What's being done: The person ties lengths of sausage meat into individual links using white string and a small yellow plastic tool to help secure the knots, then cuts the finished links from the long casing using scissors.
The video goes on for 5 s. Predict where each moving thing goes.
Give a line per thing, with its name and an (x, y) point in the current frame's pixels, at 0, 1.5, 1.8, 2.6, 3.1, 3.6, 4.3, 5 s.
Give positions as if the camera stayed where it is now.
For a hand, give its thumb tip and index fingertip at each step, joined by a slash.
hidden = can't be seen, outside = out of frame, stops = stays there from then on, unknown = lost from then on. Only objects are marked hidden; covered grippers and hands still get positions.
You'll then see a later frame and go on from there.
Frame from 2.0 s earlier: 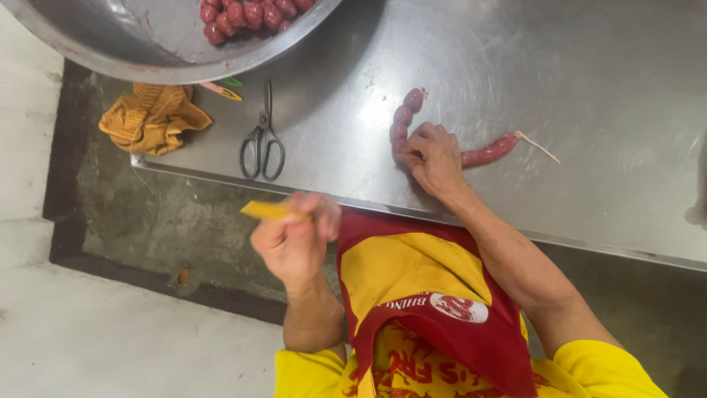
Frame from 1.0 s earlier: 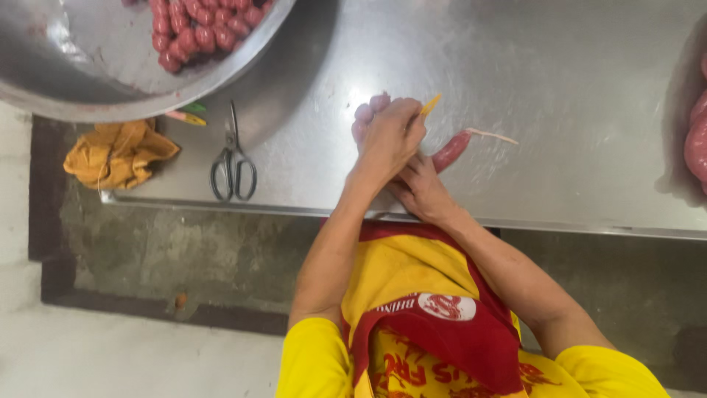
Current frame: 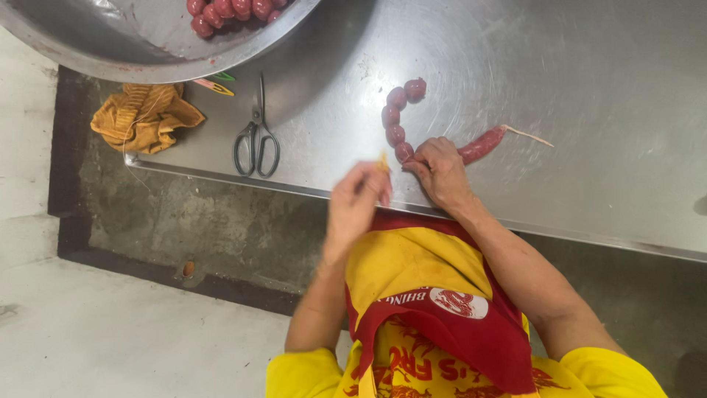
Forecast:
short string of tied sausage links: (404, 153) (399, 141) (392, 143) (404, 161) (405, 154) (409, 145) (420, 125) (399, 134)
yellow netting needle with white string: (381, 166) (433, 126) (462, 106) (386, 135) (342, 289) (201, 352) (353, 243) (457, 178)
left hand: (382, 174)/(389, 175) (405, 167)/(403, 154) (447, 110)/(444, 110) (395, 152)/(395, 144) (360, 299)/(377, 293) (241, 331)/(262, 306) (354, 254)/(362, 255) (449, 185)/(444, 162)
right hand: (406, 166)/(417, 162) (423, 166)/(426, 154) (419, 184)/(416, 159) (406, 184)/(419, 163) (408, 175)/(423, 157) (415, 161)/(417, 158) (453, 135)/(448, 143) (420, 155)/(421, 153)

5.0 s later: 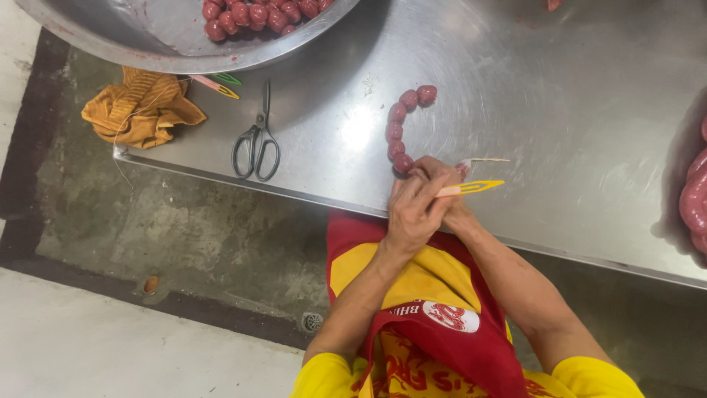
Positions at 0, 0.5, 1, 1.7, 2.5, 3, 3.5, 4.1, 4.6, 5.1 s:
short string of tied sausage links: (397, 149) (388, 142) (395, 144) (408, 141) (391, 148) (388, 147) (383, 117) (384, 119) (384, 120) (385, 137)
yellow netting needle with white string: (455, 190) (164, 224) (385, 165) (378, 218) (393, 172) (386, 214) (322, 164) (431, 153) (413, 139) (400, 151)
left hand: (447, 196)/(445, 175) (181, 221)/(213, 216) (378, 175)/(379, 166) (394, 220)/(397, 212) (380, 178)/(385, 170) (394, 217)/(398, 211) (330, 179)/(331, 166) (424, 146)/(415, 132) (402, 154)/(406, 140) (402, 156)/(395, 146)
right hand: (415, 171)/(415, 169) (407, 160)/(408, 162) (413, 165)/(415, 161) (416, 158)/(422, 156) (422, 184)/(433, 143) (394, 177)/(396, 177) (384, 201)/(379, 184) (413, 193)/(414, 172) (418, 196)/(416, 175) (397, 184)/(409, 170)

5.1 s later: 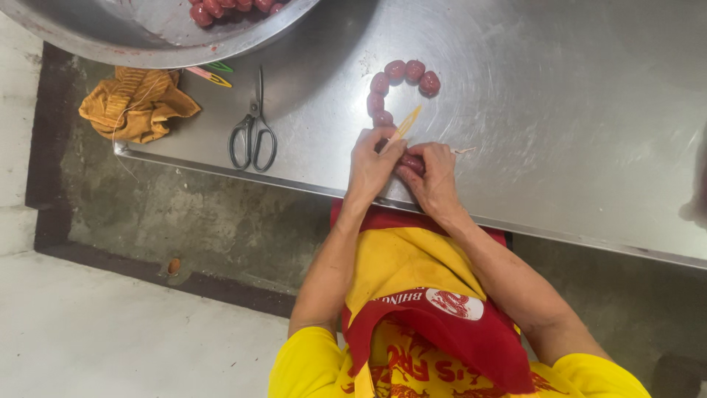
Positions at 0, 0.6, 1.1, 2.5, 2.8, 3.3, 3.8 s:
yellow netting needle with white string: (399, 133) (435, 232) (404, 157) (539, 140) (377, 177) (393, 192) (362, 242)
left hand: (401, 138)/(394, 128) (429, 230)/(435, 233) (400, 171)/(405, 154) (497, 162)/(504, 159) (365, 180)/(366, 179) (403, 192)/(409, 180) (385, 260)/(399, 265)
right hand: (398, 169)/(410, 153) (396, 176)/(410, 165) (403, 151)/(411, 146) (423, 176)/(421, 151) (426, 191)/(417, 173) (407, 189)/(415, 168) (413, 178)/(423, 169)

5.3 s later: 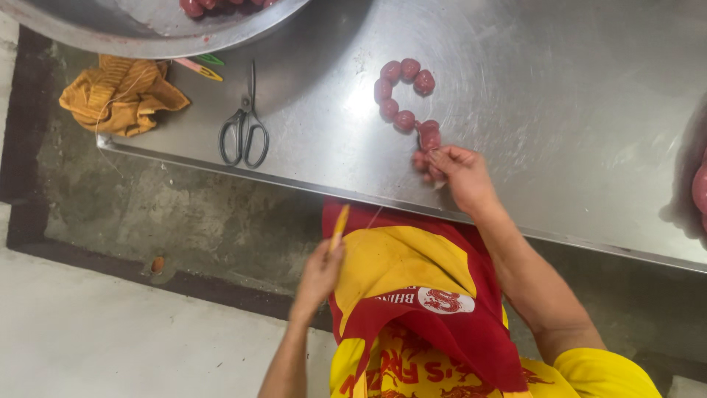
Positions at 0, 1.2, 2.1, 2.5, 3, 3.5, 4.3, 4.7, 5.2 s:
short string of tied sausage links: (390, 109) (391, 114) (414, 118) (421, 113) (421, 113) (419, 119) (404, 122) stops
yellow netting needle with white string: (336, 238) (168, 216) (256, 194) (325, 136) (324, 129) stops
dark metal scissors: (246, 113) (246, 113) (246, 113) (246, 113) (246, 113) (254, 106) (388, 185) (396, 186) (395, 183)
left hand: (340, 245)/(344, 243) (162, 227)/(186, 222) (253, 195)/(265, 195) (329, 160)/(321, 141) (268, 143)/(247, 124) (259, 143)/(234, 123) (397, 211)/(407, 198) (402, 211)/(409, 205) (403, 211)/(409, 204)
right hand: (431, 152)/(427, 160) (432, 169)/(435, 166) (551, 145)/(552, 139) outside outside (439, 134)/(436, 112) (425, 138)/(417, 123) (424, 140)/(415, 126) (426, 141)/(415, 129)

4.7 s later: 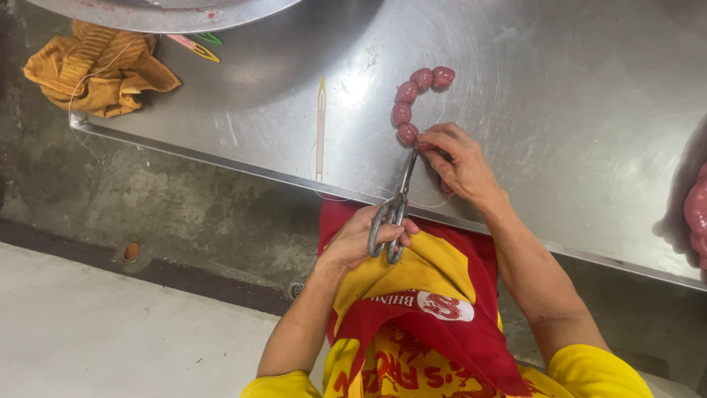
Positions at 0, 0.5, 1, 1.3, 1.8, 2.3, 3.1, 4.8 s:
short string of tied sausage links: (407, 134) (406, 134) (408, 135) (408, 135) (406, 134) (406, 135) (409, 141) (484, 113)
dark metal scissors: (398, 205) (397, 202) (398, 201) (398, 200) (396, 201) (397, 200) (297, 160) (377, 107)
left hand: (400, 227)/(406, 219) (401, 227)/(406, 218) (400, 226)/(407, 215) (403, 226)/(407, 214) (398, 229)/(403, 219) (399, 227)/(404, 218) (305, 184)/(290, 156) (295, 136)/(295, 127)

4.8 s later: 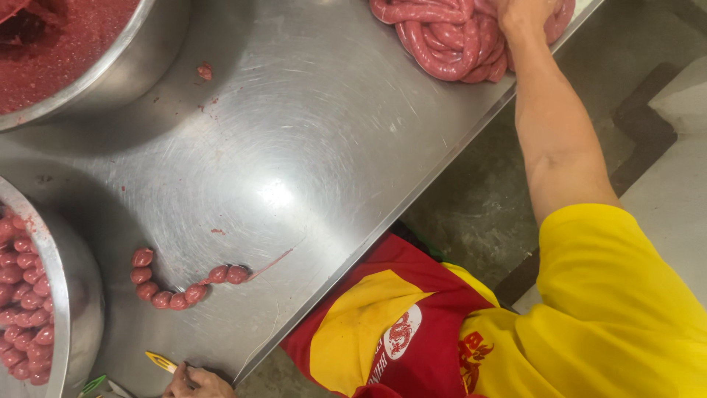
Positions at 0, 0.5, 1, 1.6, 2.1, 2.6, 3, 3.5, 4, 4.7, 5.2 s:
short string of tied sausage links: (178, 300) (178, 300) (178, 300) (178, 300) (178, 300) (178, 300) (178, 300) (178, 300) (144, 295) (172, 271) (172, 271)
long untied sausage length: hidden hidden hidden (369, 152) (328, 107) outside (408, 1) (387, 113) (369, 140) (394, 130) (377, 152)
left hand: (182, 361)/(175, 358) (187, 357)/(181, 353) (193, 356)/(188, 353) (323, 219)/(291, 194) (306, 159)/(317, 158) (294, 47)/(302, 40) (300, 143)/(298, 127) (327, 202)/(331, 194) (188, 280)/(184, 276) (264, 270)/(253, 254) (339, 225)/(333, 218)

